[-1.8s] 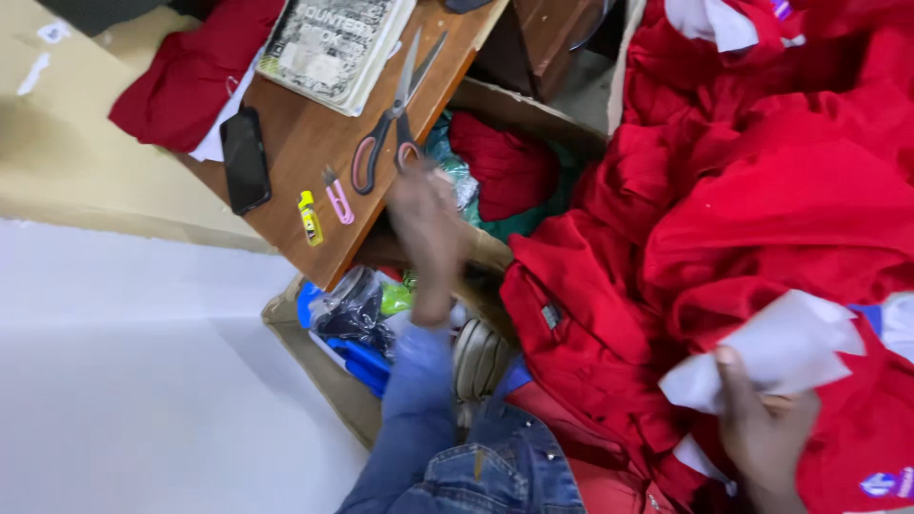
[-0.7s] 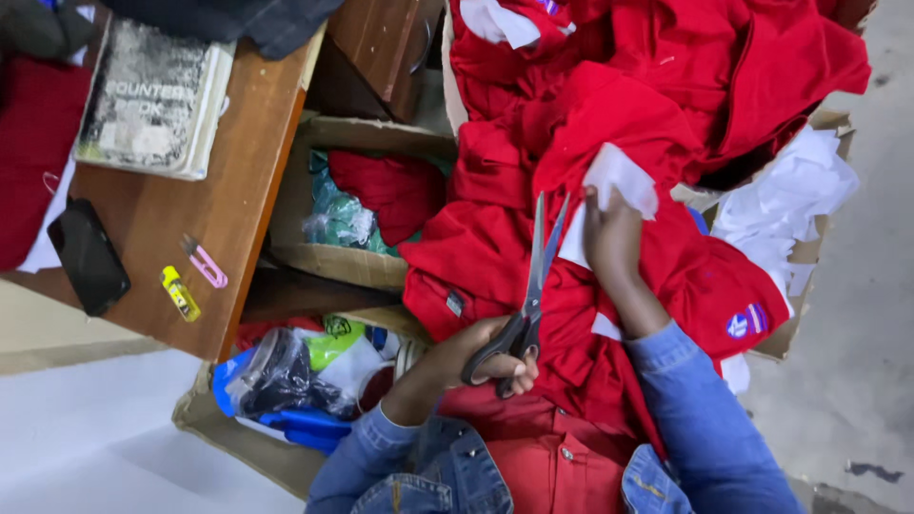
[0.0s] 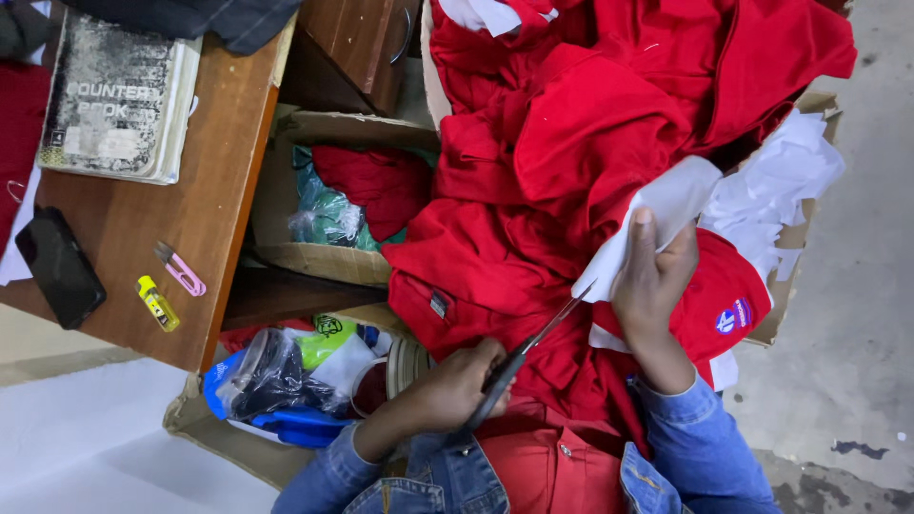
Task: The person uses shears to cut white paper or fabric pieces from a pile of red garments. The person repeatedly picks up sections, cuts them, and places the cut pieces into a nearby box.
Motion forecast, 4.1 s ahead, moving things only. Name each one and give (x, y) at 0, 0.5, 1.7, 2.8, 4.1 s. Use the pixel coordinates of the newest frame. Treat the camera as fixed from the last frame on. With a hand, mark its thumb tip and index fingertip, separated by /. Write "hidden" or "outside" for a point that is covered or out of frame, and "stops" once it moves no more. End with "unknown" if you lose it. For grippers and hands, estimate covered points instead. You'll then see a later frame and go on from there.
large black-handled shears: (520, 353) (540, 334) (554, 317) (509, 334) (512, 339)
red polo shirt: (600, 136) (588, 137) (588, 154) (593, 162) (580, 163)
white backing sheet: (650, 221) (622, 250) (619, 287) (648, 281) (606, 325)
left hand: (507, 399)/(498, 373) (526, 396)/(513, 366) (546, 374)/(526, 341) (480, 370)/(470, 344) (453, 372)/(458, 350)
right hand: (648, 211)/(643, 209) (626, 251)/(630, 236) (602, 304)/(591, 315) (635, 301)/(632, 311) (625, 310)/(605, 300)

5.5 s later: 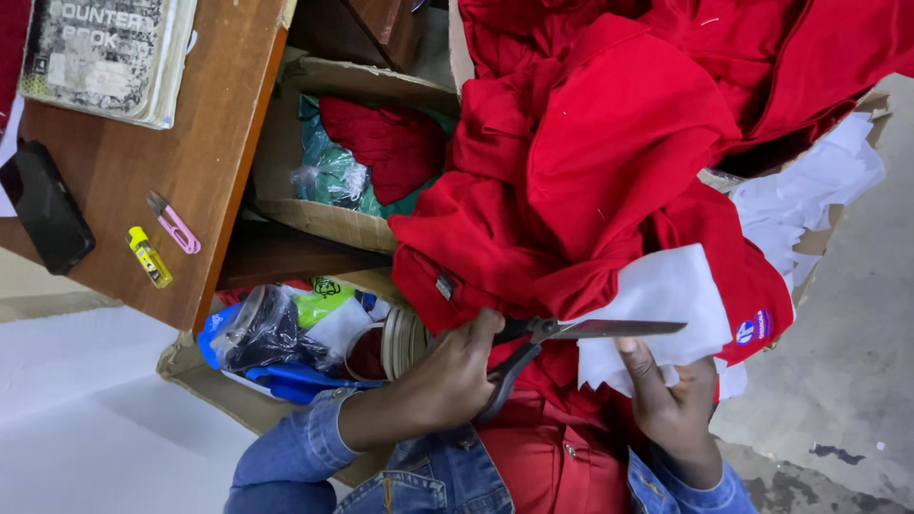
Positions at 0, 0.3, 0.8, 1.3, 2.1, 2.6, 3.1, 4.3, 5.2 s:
large black-handled shears: (547, 328) (541, 327) (523, 325) (508, 341) (519, 244) (646, 104) (351, 122) (352, 121) (495, 166)
red polo shirt: (621, 143) (622, 150) (623, 149) (626, 149) (616, 136) (592, 92) (437, 104) (381, 130) (390, 174)
white backing sheet: (660, 314) (643, 328) (621, 369) (594, 367) (563, 389) (545, 377) (540, 359) (535, 374) (818, 243)
left hand: (506, 370)/(500, 340) (513, 361)/(502, 335) (455, 343)/(462, 324) (456, 377)/(456, 354) (518, 299)/(494, 278) (597, 131)/(583, 106) (338, 176)/(322, 157) (341, 165)/(322, 142) (514, 216)/(485, 191)
right hand: (629, 339)/(626, 341) (610, 347)/(614, 363) (638, 318)/(623, 314) (610, 342)/(617, 326) (561, 361)/(569, 360) (570, 350)/(552, 354) (560, 336)/(540, 333) (541, 355)/(513, 342) (812, 255)/(823, 261)

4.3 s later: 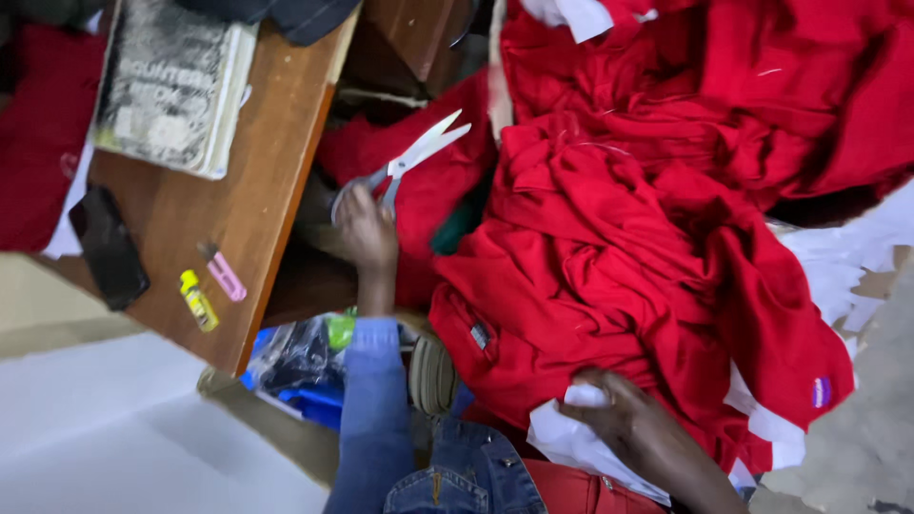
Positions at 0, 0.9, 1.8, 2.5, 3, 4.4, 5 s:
large black-handled shears: (396, 167) (543, 227) (705, 342) (677, 295) (616, 276) (599, 318) (567, 306)
red polo shirt: (421, 171) (427, 215) stops
white backing sheet: (578, 440) (885, 296) hidden hidden hidden hidden hidden
red polo shirt: (628, 221) (628, 221) (605, 224) (601, 221) (611, 231) (626, 220) (621, 226)
white backing sheet: hidden (791, 335) (689, 348) (637, 402) (618, 364) (667, 338) (698, 329)
left hand: (382, 209)/(366, 188) (562, 278)/(531, 250) (715, 402)/(692, 344) (659, 354)/(653, 315) (630, 363)/(618, 315) (631, 401)/(613, 366) (608, 411)/(629, 399)
right hand: (586, 419)/(556, 403) (878, 308)/(890, 314) (752, 320)/(731, 322) (731, 368)/(679, 364) (710, 374)/(711, 367) (788, 463)/(755, 438) (693, 407)/(684, 408)

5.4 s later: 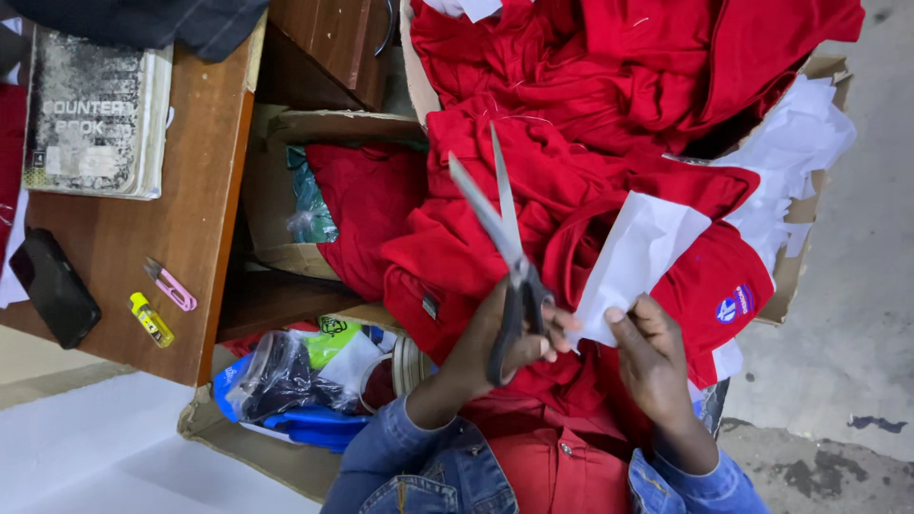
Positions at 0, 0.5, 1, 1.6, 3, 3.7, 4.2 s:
large black-handled shears: (520, 267) (547, 334) (502, 358) (529, 337) (526, 328) (536, 344) (559, 334)
red polo shirt: (550, 193) (549, 185) (544, 175) (533, 173) (545, 183) (545, 175) (545, 175)
white backing sheet: (636, 264) (687, 253) (647, 242) (638, 264) (641, 309) (695, 289) (662, 309)
left hand: (554, 345)/(544, 305) (543, 384)/(538, 349) (468, 403)/(467, 384) (518, 386)/(494, 364) (459, 329)/(467, 326) (510, 390)/(501, 353) (524, 381)/(514, 348)
right hand: (613, 314)/(612, 326) (654, 285)/(656, 289) (620, 262)/(618, 258) (597, 296)/(593, 302) (655, 294)/(637, 301) (679, 314)/(704, 276) (641, 332)/(656, 302)

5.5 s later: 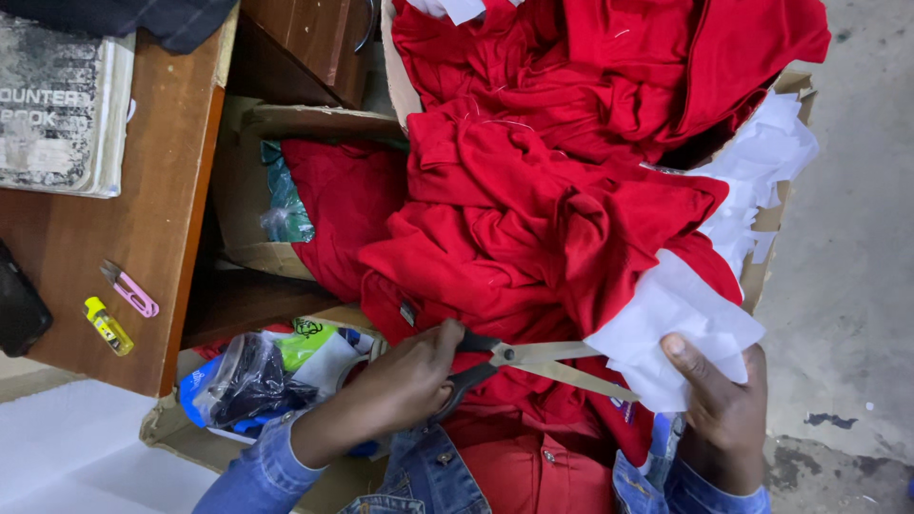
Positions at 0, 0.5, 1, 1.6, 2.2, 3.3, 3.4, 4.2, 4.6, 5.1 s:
large black-handled shears: (506, 354) (518, 351) (527, 344) (511, 345) (494, 358) (525, 217) (586, 176) (271, 151) (338, 171) (309, 225)
red polo shirt: (531, 193) (526, 187) (525, 194) (530, 193) (533, 200) (551, 192) (556, 190) (361, 123) (404, 136) (346, 159)
white backing sheet: (674, 328) (651, 333) (631, 348) (622, 369) (653, 375) (661, 358) (745, 318) hidden hidden hidden
red polo shirt: (478, 293) (478, 293) (478, 293) (478, 293) (478, 293) (478, 293) (478, 293) (535, 284) (506, 272) (503, 263)
left hand: (445, 381)/(455, 355) (472, 394)/(471, 362) (482, 386)/(479, 355) (439, 366)/(448, 348) (434, 394)/(443, 364) (535, 269)/(508, 246) (584, 247)/(543, 194) (260, 211)/(231, 180) (329, 214)/(309, 203) (327, 216)/(331, 232)
right hand: (671, 336)/(668, 339) (636, 346)/(639, 322) (615, 360)/(617, 345) (644, 392)/(626, 335) (646, 352)/(640, 350) (673, 349)/(657, 331) (777, 301)/(774, 284) (688, 265)/(699, 281) (703, 330)/(674, 313) (679, 303)/(655, 287)

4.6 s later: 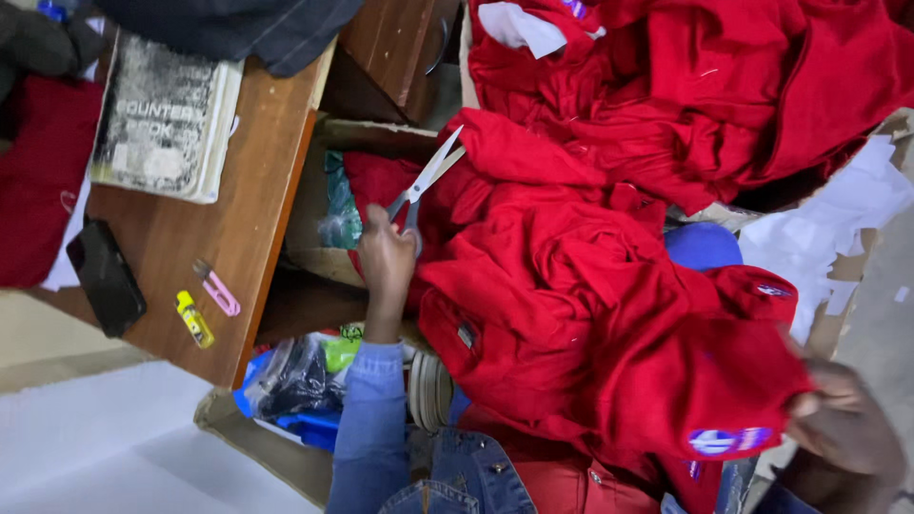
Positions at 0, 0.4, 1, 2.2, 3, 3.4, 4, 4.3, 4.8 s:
large black-handled shears: (413, 194) (375, 240) (372, 229) (376, 203) (485, 230) (685, 353) (625, 315) (617, 284) (594, 261)
red polo shirt: (478, 164) (414, 179) (412, 206) (416, 202) (415, 215) stops
red polo shirt: (586, 314) (582, 304) (585, 307) (587, 318) (611, 321) (585, 307) (595, 302) (610, 294) (613, 287)
white backing sheet: hidden hidden hidden hidden (702, 425) (688, 395) (674, 364) (650, 348) (650, 345)
left hand: (400, 234)/(384, 223) (392, 233)/(394, 248) (396, 252)/(378, 262) (399, 218)/(377, 207) (517, 280)/(502, 263) (681, 401)/(653, 328) (664, 395)/(636, 321) (641, 330)/(618, 278) (619, 329)/(627, 293)
right hand: (793, 394)/(758, 371) (763, 360)/(735, 340) (709, 432)/(719, 433) (723, 417)/(703, 393) (762, 339)/(753, 373) (770, 392)/(643, 381) (661, 343)/(667, 362) (660, 336)/(645, 318) (697, 375)/(701, 340)

